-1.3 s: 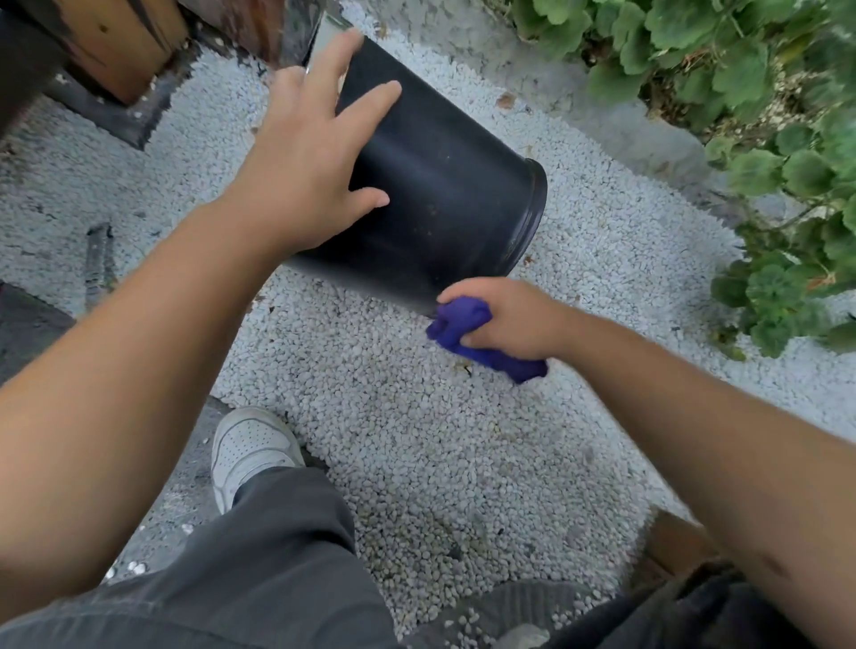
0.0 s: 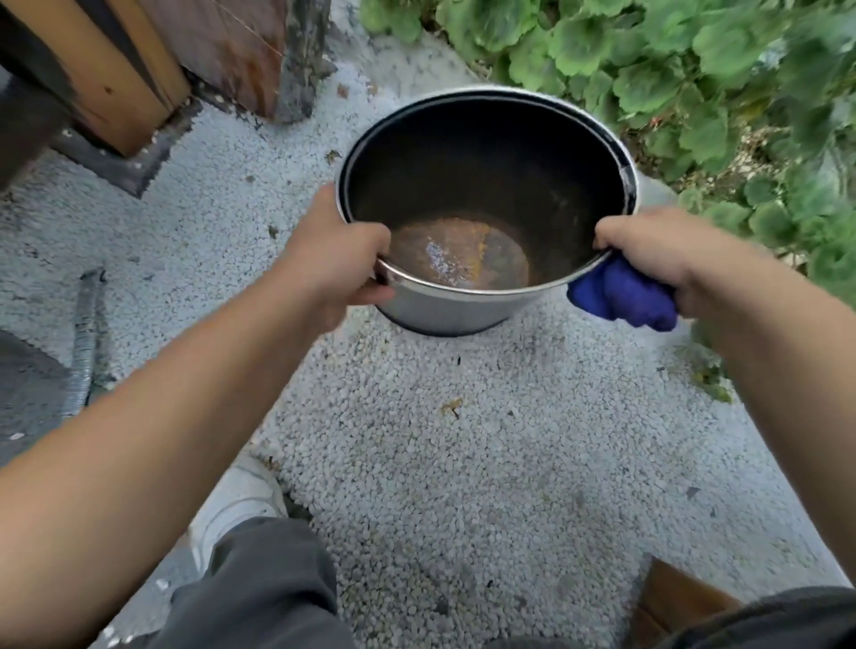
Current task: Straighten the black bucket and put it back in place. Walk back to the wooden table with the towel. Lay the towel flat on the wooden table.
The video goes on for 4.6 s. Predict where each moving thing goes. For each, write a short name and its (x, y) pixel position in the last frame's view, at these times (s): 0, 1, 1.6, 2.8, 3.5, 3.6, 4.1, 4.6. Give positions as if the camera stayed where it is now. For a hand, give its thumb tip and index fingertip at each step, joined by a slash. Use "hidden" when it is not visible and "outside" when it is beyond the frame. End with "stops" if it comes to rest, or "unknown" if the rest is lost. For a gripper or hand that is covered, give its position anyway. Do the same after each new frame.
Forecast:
black bucket: (479, 211) (395, 168) stops
purple towel: (623, 292) (504, 274) (467, 284) hidden hidden hidden hidden hidden
left hand: (378, 247)/(375, 200) (412, 278)/(412, 287) (464, 275)/(473, 238) unknown
right hand: (601, 242)/(607, 275) (518, 228)/(491, 222) (549, 274)/(548, 232) unknown

